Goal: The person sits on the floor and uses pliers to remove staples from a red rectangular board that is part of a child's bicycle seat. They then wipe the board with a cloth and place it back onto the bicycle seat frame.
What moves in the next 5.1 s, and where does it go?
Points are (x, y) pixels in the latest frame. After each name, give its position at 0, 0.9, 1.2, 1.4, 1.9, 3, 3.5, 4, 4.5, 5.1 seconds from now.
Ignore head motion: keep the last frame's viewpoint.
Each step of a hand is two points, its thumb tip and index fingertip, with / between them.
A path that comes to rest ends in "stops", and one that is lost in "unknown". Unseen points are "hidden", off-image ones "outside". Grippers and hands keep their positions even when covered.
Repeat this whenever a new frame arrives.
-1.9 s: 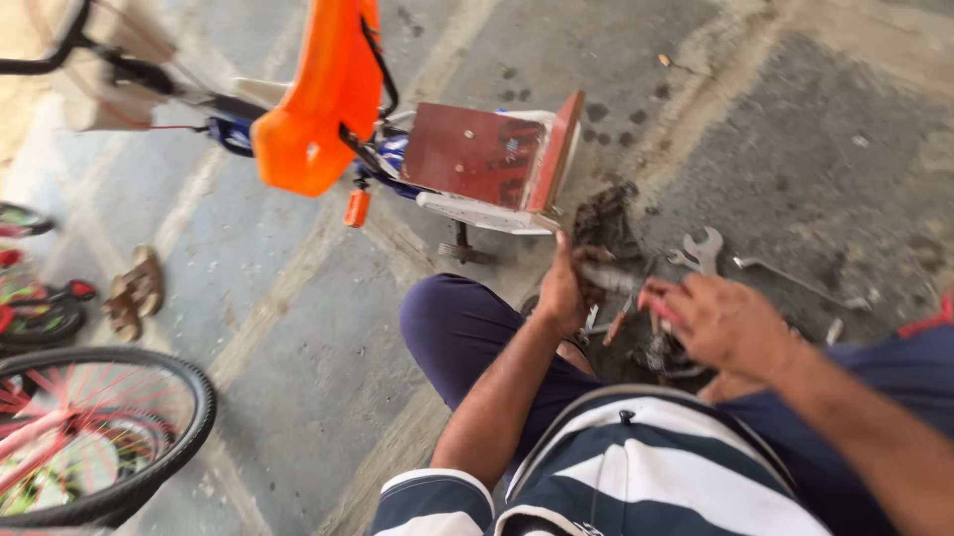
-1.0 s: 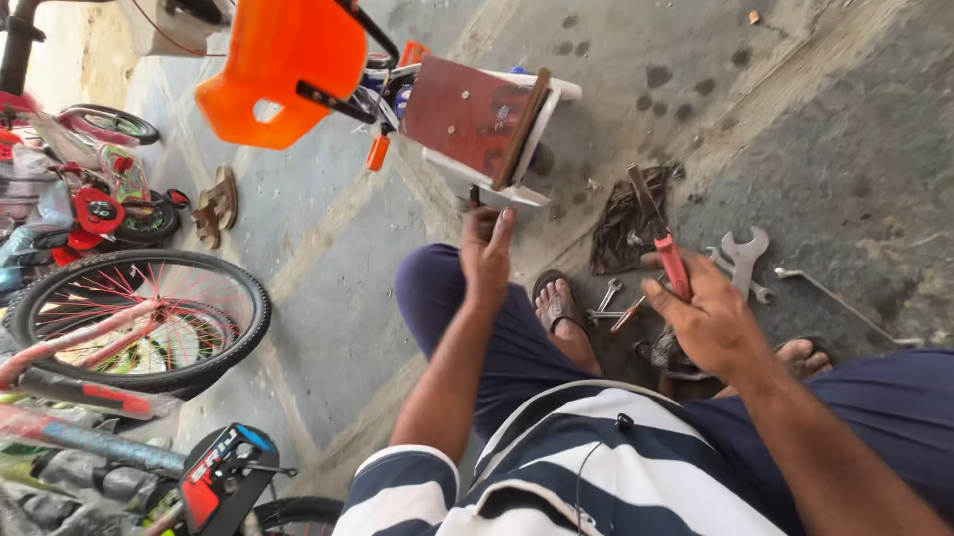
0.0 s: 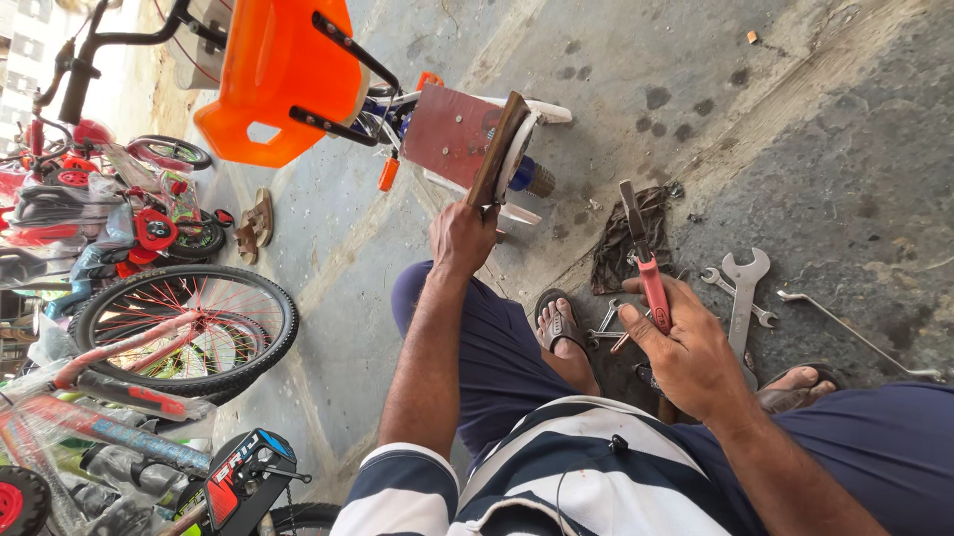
blue child's bicycle with orange backrest and red board seat: (373, 119) (389, 160) (393, 201) (440, 178) (464, 174) (464, 174) (485, 152) (487, 150) (484, 158) (512, 145)
red-handled pliers: (644, 259) (823, 203) (881, 216) (857, 236) (758, 326) hidden (774, 354) stops
left hand: (496, 208)/(487, 202) (642, 214)/(623, 206) (702, 231)/(696, 202) (676, 214)/(674, 197) (609, 209)/(651, 230) (613, 278)/(702, 262) (684, 207)/(651, 154) (717, 204)/(673, 150) (706, 190)/(676, 151) (638, 163)/(619, 159)
right hand: (625, 308)/(630, 284) (790, 231)/(789, 216) (860, 210)/(867, 196) (864, 204)/(865, 194) (726, 338)/(761, 339) (759, 285)/(732, 283) outside unknown

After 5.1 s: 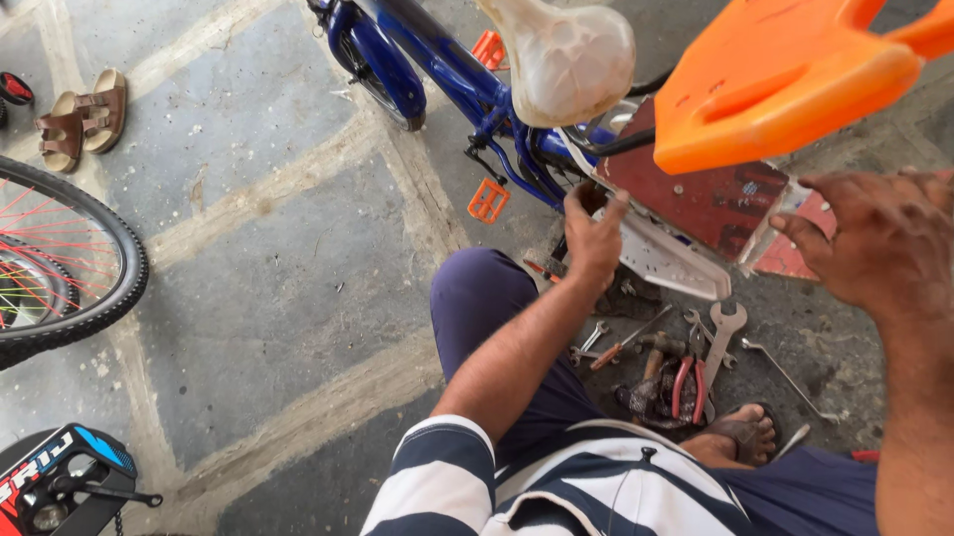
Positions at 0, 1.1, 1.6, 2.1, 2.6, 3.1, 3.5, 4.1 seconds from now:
left hand: (619, 195)/(594, 186) (635, 184)/(618, 181) (620, 180)/(626, 179) (616, 183)/(621, 181) (593, 172)/(577, 170) (610, 181)/(605, 168) (603, 181)/(609, 175) (597, 179)/(598, 177)
right hand: (779, 221)/(819, 191) (778, 225)/(812, 190) (775, 227)/(809, 194) (770, 224)/(803, 196) (768, 220)/(799, 193) (761, 220)/(794, 189) (755, 218)/(791, 188) (759, 206)/(785, 189)

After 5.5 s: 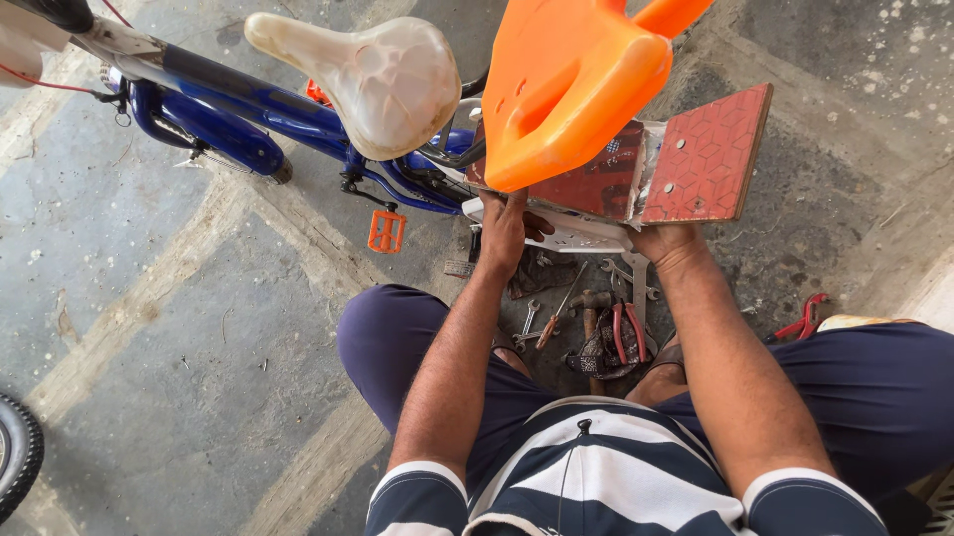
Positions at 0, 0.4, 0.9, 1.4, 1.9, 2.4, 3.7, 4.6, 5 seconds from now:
blue child's bicycle with orange backrest and red board seat: (432, 164) (424, 160) (409, 157) (407, 143) (429, 182) (408, 179) (344, 144) (368, 135) (371, 130)
small silver spanner: (532, 335) (532, 335) (532, 335) (532, 335) (532, 335) (532, 335) hidden (606, 165) (582, 177)
left hand: (518, 180)/(502, 174) (502, 176)/(495, 170) (500, 192)/(457, 179) (641, 215)/(623, 156) (589, 226)/(582, 184) (566, 233)/(541, 194) (582, 227)/(561, 179) (567, 239)/(538, 185) (560, 244)/(529, 190)
right hand: (681, 156)/(628, 148) (666, 165)/(652, 155) (677, 220)/(667, 224) (636, 208)/(628, 212) (652, 256)/(657, 261) (583, 313)/(585, 308) (545, 265)/(544, 255) (576, 158)/(578, 145) (544, 173)/(539, 169)

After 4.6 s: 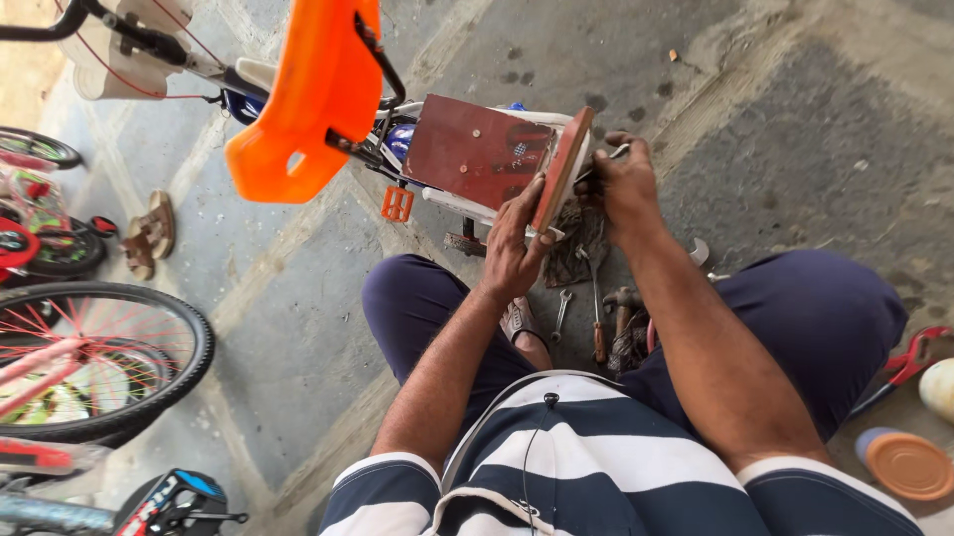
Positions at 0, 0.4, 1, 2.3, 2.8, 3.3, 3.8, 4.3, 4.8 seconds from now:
small silver spanner: (607, 159) (583, 172) (581, 165) hidden hidden hidden (603, 155) (589, 164) (592, 165)
left hand: (551, 231)/(535, 178) (542, 235)/(529, 183) (543, 229)/(529, 179) (541, 237)/(536, 180) (552, 238)/(545, 180) (564, 231)/(553, 176) (559, 219)/(549, 167) stops
right hand: (597, 150)/(605, 138) (564, 166)/(565, 162) (578, 170)/(576, 151) (556, 236)/(543, 206) (565, 220)/(552, 219) (551, 224)/(567, 190) (629, 137)/(639, 143) (579, 169)/(577, 166) (584, 169)/(586, 171)

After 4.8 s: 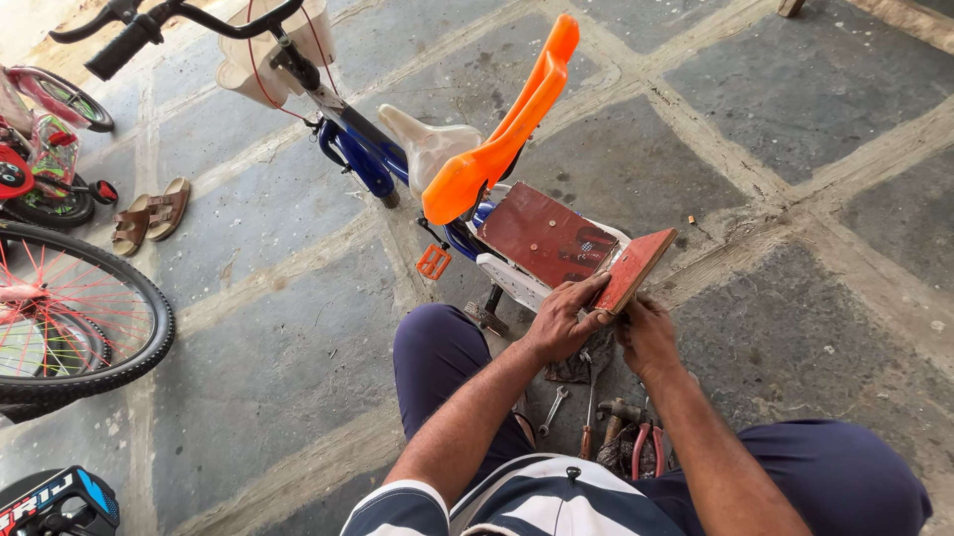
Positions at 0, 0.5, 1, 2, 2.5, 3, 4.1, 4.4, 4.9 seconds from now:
blue child's bicycle with orange backrest and red board seat: (455, 201) (453, 203) (455, 202) (492, 183) (490, 181) (481, 183) (460, 193) stops
small silver spanner: (647, 288) (651, 290) (650, 288) (616, 274) (588, 270) (598, 282) (644, 283) stops
left hand: (608, 319)/(604, 275) (607, 319)/(603, 274) (608, 322)/(602, 274) (613, 274)/(617, 230) (592, 274)/(598, 234) (596, 290)/(604, 236) (617, 296)/(624, 239) stops
right hand: (624, 290)/(624, 292) (623, 295)/(623, 290) (622, 294)/(627, 287) (612, 275)/(607, 260) (579, 268)/(582, 248) (589, 282)/(592, 255) (647, 284)/(656, 283) (627, 292)/(620, 271) (644, 291)/(650, 279)

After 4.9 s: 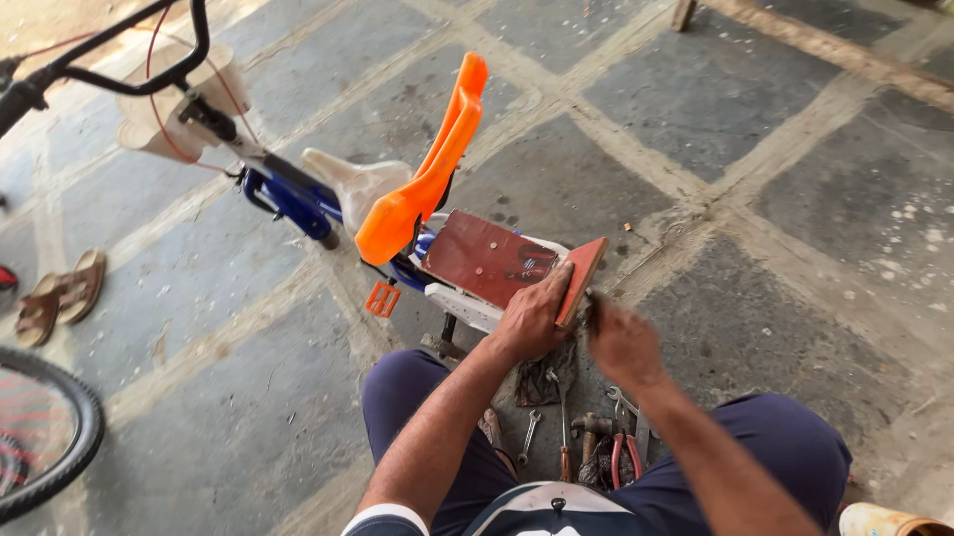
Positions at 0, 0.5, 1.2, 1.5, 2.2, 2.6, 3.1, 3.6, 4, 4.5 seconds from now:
small silver spanner: (592, 302) (593, 292) (596, 278) (597, 271) (601, 271) (603, 271) (612, 272) (604, 282) (598, 290) (590, 300)
left hand: (568, 316)/(566, 260) (566, 316)/(565, 256) (577, 320)/(568, 261) (572, 320)/(565, 262) (575, 315)/(566, 260) (577, 316)/(567, 260) (577, 315)/(567, 261) (578, 317)/(567, 262) (563, 328)/(552, 289) (552, 329)/(555, 289)
right hand: (591, 307)/(595, 293) (613, 241)/(628, 254) (568, 288)/(561, 274) (583, 271)/(575, 261) (583, 271)/(581, 265) (584, 269)/(583, 271) (584, 274)/(587, 268) (587, 271)/(584, 265) (574, 291)/(567, 290) (567, 301)/(563, 301)

